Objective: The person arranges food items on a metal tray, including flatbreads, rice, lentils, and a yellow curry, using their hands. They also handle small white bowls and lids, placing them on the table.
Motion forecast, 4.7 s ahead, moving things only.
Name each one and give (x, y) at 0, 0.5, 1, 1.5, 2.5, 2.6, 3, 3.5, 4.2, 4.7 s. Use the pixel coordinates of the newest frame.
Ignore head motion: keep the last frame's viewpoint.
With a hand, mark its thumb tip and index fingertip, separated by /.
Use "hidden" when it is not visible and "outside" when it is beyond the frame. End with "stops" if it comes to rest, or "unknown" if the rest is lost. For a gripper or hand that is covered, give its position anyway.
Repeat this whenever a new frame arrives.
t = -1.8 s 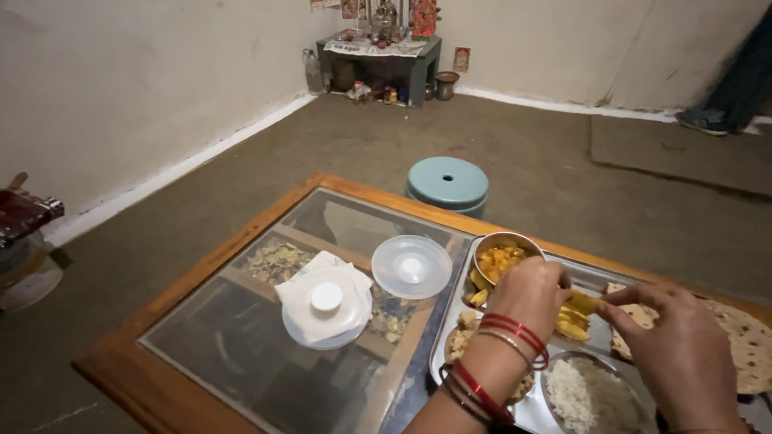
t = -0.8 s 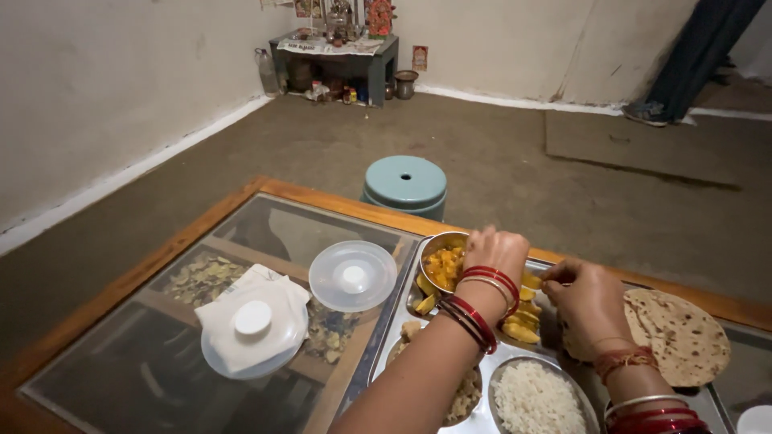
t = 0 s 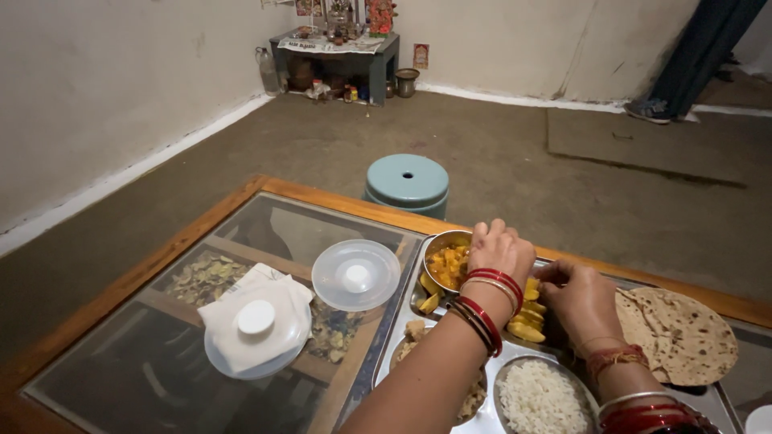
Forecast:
yellow food slice: (429, 303) (429, 303) (429, 303) (429, 303) (429, 303) (429, 303) (429, 303) (436, 304) (445, 306) (480, 293)
left hand: (515, 259)/(514, 256) (525, 264)/(523, 263) (510, 348)/(452, 269) (495, 378)/(446, 294) (459, 354)/(426, 299) (456, 351)/(423, 294) (430, 321)/(414, 306) (423, 306)/(418, 284) (418, 306)/(423, 283) (454, 281)/(454, 266)
right hand: (541, 283)/(543, 273) (556, 284)/(569, 267) (541, 337)/(589, 284) (517, 363)/(570, 310) (471, 331)/(497, 276) (470, 329)/(494, 275) (461, 309)/(483, 291) (467, 299)/(477, 285) (468, 301)/(477, 292) (489, 292)/(486, 282)

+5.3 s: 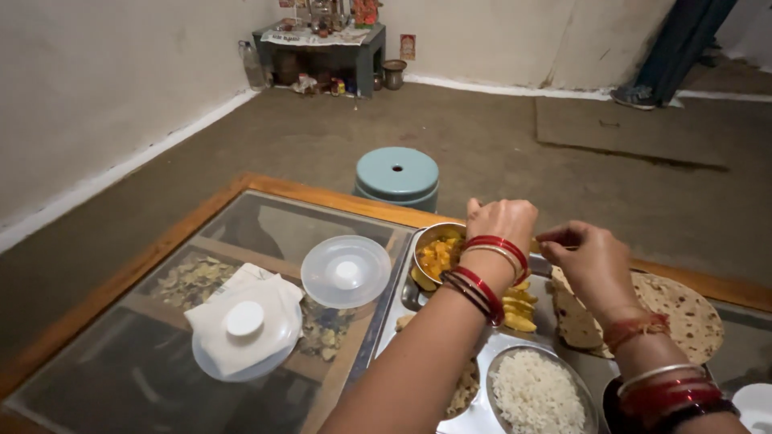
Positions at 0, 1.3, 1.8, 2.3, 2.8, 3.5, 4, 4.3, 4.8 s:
yellow food slice: (422, 278) (422, 278) (422, 278) (422, 278) (422, 278) (422, 278) (433, 294) (429, 295) (499, 302)
left hand: (514, 239)/(523, 235) (522, 236)/(523, 236) (528, 298)/(485, 228) (457, 323)/(416, 260) (396, 263)/(401, 262) (407, 273)/(405, 259) (423, 298)/(410, 279) (428, 302)/(411, 285) (485, 310)/(473, 285)
right hand: (547, 242)/(545, 237) (551, 255)/(557, 244) (539, 308)/(577, 255) (483, 326)/(516, 271) (473, 315)/(494, 270) (490, 320)/(510, 284) (494, 324)/(513, 294) (497, 322)/(517, 301) (534, 295)/(527, 276)

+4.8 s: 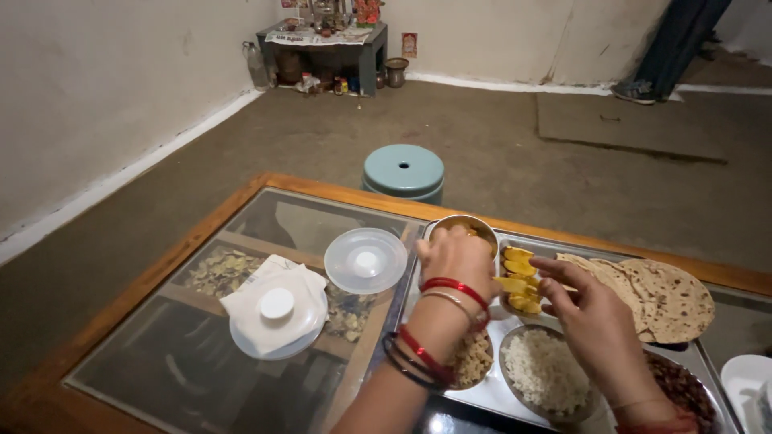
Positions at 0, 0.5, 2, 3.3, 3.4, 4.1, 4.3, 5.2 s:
yellow food slice: (510, 285) (532, 290) (532, 241) hidden hidden hidden hidden hidden
left hand: (497, 293)/(486, 271) (529, 312)/(511, 286) (513, 241)/(517, 236) (519, 246)/(519, 240) (522, 247)/(519, 240) (519, 248)/(520, 242) (524, 256)/(523, 247) (517, 271)/(517, 269)
right hand: (541, 278)/(535, 262) (549, 306)/(545, 289) (543, 240)/(537, 233) (535, 251)/(534, 239) (539, 249)/(536, 238) (547, 267)/(546, 257) (542, 270)/(542, 260) (548, 283)/(543, 282)

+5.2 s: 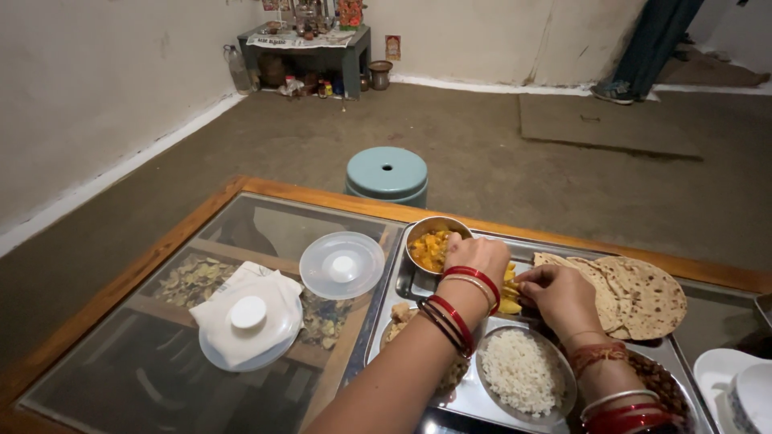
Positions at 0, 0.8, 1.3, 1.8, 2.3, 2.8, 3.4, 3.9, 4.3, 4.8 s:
stack of flatbreads: (610, 295) (610, 295) (598, 291) (605, 293) (597, 292) stops
left hand: (492, 271)/(492, 270) (494, 271)/(496, 270) (517, 285)/(520, 287) (508, 293)/(513, 288) (521, 303)/(528, 299) (529, 304)/(534, 301) (535, 311)/(542, 301) (564, 309)/(562, 305) (599, 324)/(581, 300) (588, 313)/(586, 312)
right hand: (522, 282)/(518, 281) (524, 293)/(524, 281) (574, 296)/(577, 280) (566, 294)/(571, 274) (596, 291)/(589, 282) (597, 287)/(609, 271) (601, 297)/(598, 289) (614, 301)/(630, 283) (616, 305)/(626, 284) (660, 290)/(685, 280)

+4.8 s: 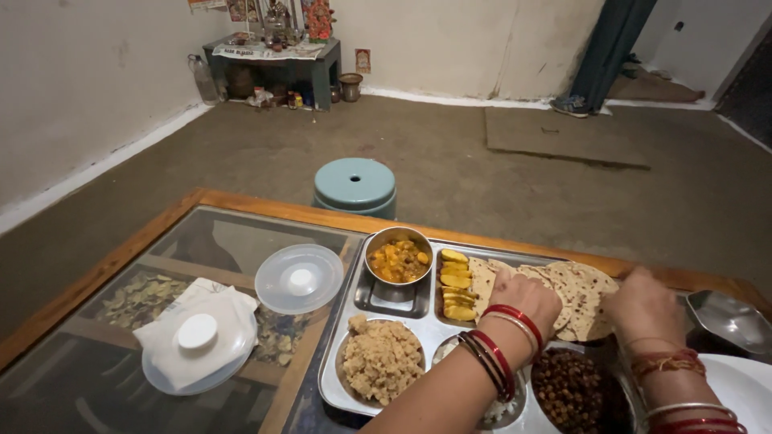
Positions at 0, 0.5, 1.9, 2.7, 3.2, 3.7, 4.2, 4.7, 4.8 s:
stack of flatbreads: (546, 298) (544, 297) (532, 293) (528, 291) (530, 293) stops
left hand: (540, 318)/(539, 318) (535, 321)/(539, 319) (540, 307)/(541, 301) (561, 319)/(568, 322) (533, 332)/(534, 326) (495, 306)/(495, 274) (374, 235)/(373, 231) (375, 247)/(373, 246) (373, 247)/(370, 246)
right hand: (607, 293)/(628, 281) (590, 302)/(615, 288) (578, 305)/(596, 294) (573, 305)/(586, 288) (575, 313)/(582, 296) (539, 313)/(553, 287) (445, 247)/(442, 238) (426, 261)/(429, 249) (429, 265)/(428, 253)

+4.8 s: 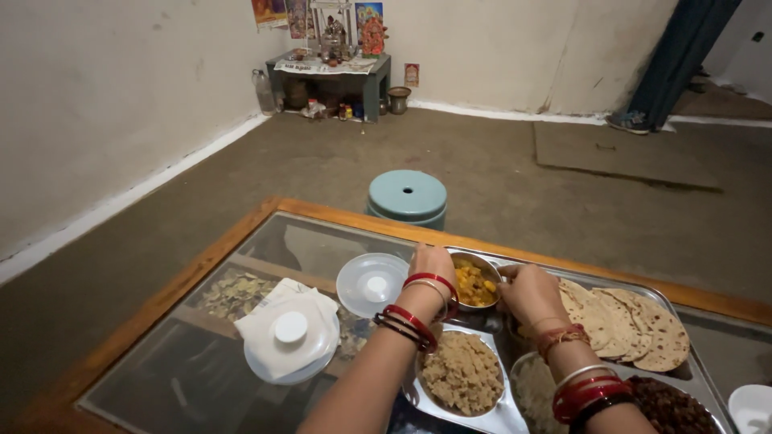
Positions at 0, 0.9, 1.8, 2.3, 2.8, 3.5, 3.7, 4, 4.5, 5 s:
left hand: (443, 263)/(440, 262) (434, 274)/(438, 270) (427, 324)/(444, 297) (547, 378)/(531, 335) outside outside outside outside outside outside/(691, 431)
right hand: (502, 285)/(499, 273) (502, 296)/(501, 282) (507, 321)/(499, 314) (570, 361)/(572, 327) outside outside outside outside outside (736, 427)/(735, 402)

